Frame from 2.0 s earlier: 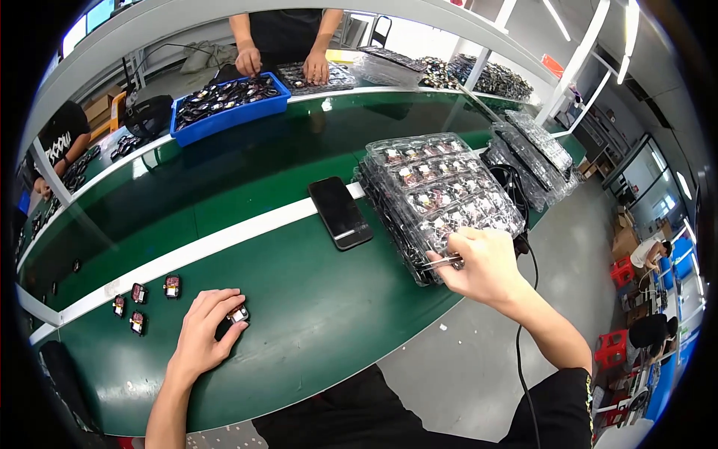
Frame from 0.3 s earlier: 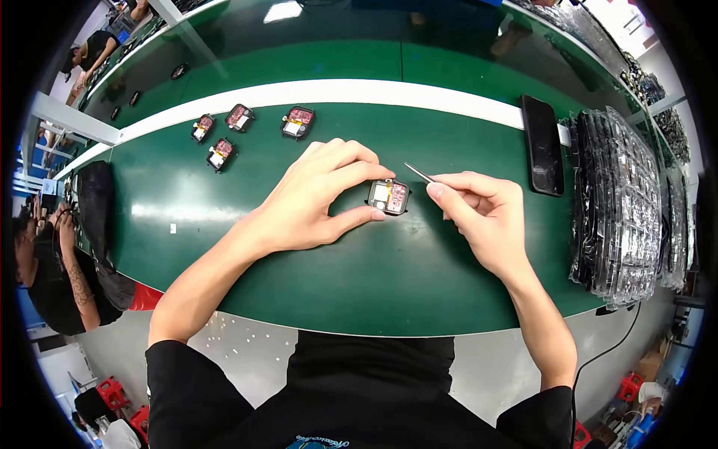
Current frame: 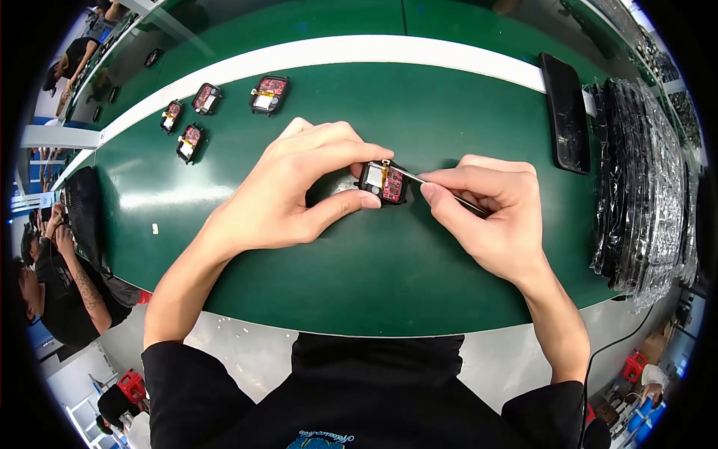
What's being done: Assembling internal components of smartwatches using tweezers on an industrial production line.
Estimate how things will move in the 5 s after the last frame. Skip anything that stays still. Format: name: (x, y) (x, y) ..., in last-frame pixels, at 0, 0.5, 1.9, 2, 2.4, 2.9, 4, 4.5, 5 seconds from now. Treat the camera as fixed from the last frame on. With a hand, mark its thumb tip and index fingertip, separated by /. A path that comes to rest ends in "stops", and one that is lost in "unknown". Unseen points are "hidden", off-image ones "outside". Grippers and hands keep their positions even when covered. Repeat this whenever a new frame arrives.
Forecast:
metal tweezers: (432, 186) (431, 186) (427, 194) (425, 194) (427, 195) hidden (439, 171) (405, 187) hidden
open black smartwatch case: (384, 182) (383, 182) (375, 190) (375, 191) (375, 190) (371, 191) (374, 191) (386, 200) hidden
left hand: (361, 207)/(386, 158) (362, 207)/(386, 156) (349, 213)/(377, 170) (352, 214)/(378, 171) (351, 211)/(375, 173) (349, 213)/(375, 173) (351, 217)/(380, 169) (335, 210)/(377, 157) (337, 216)/(367, 173)

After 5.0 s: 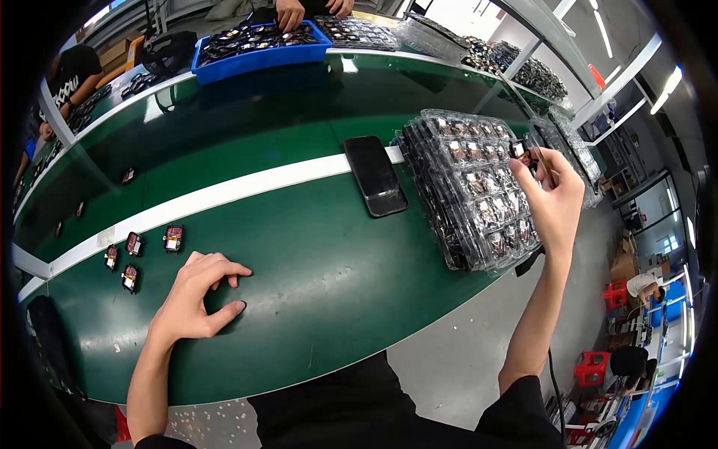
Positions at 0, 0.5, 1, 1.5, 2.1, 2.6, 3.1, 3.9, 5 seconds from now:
metal tweezers: (543, 164) (524, 166) (344, 267) (311, 228) (290, 231) (287, 273) (286, 281) stops
open black smartwatch case: (519, 150) (501, 176) (501, 176) (501, 176) hidden hidden hidden hidden hidden
open black smartwatch case: (128, 175) (128, 175) (134, 172) (185, 192) (232, 282) (233, 281) (235, 284) (236, 281) (235, 290)
left hand: (235, 312)/(243, 277) (236, 304)/(238, 281) (150, 188)/(142, 165) (195, 209)/(200, 181) (256, 308)/(245, 267) (252, 308)/(246, 268) (249, 310)/(248, 273) (251, 308)/(246, 270) (247, 316)/(248, 281)
right hand: (507, 171)/(519, 161) (510, 165)/(510, 171) (331, 284)/(347, 269) (295, 236)/(298, 227) (290, 237)/(282, 234) (286, 275)/(282, 270) (285, 283)/(282, 280) (284, 280)/(272, 269) (285, 285)/(277, 279)

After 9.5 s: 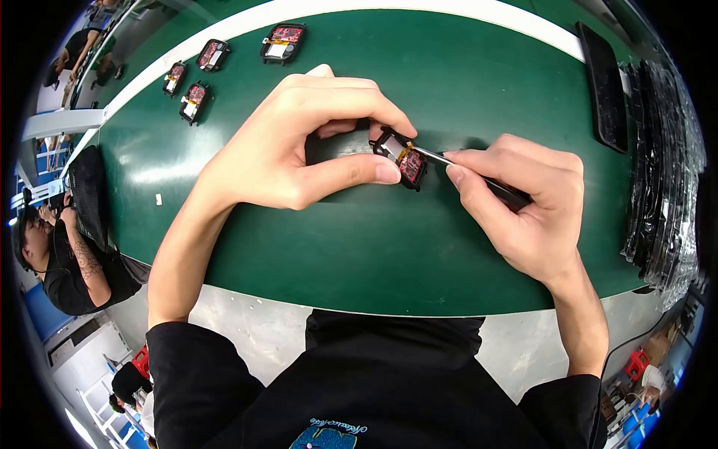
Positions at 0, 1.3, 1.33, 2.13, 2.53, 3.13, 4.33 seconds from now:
metal tweezers: (462, 171) (464, 153) (455, 156) hidden hidden (633, 169) (504, 165)
open black smartwatch case: hidden outside outside outside outside (455, 147) (448, 153)
left hand: (373, 186)/(400, 135) (373, 194)/(407, 128) (372, 195)/(409, 127) outside outside (416, 174)/(456, 93) (415, 196)/(437, 129)
right hand: (461, 171)/(453, 156) (442, 184)/(449, 140) (430, 191)/(440, 138) unknown

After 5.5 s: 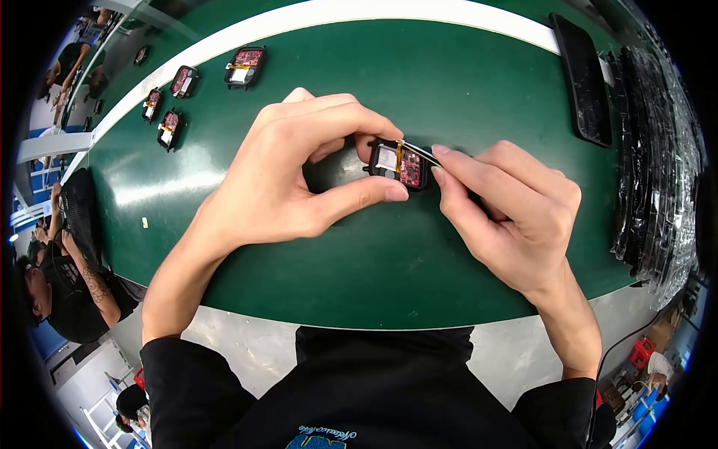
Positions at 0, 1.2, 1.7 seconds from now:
metal tweezers: (443, 167) (454, 191) (427, 166)
open black smartwatch case: (399, 165) (388, 185) (392, 177)
left hand: (379, 199)/(393, 139) (368, 214)/(386, 165) (369, 209)/(402, 140)
right hand: (449, 175)/(444, 157) (447, 189)/(439, 174) (424, 190)/(428, 144)

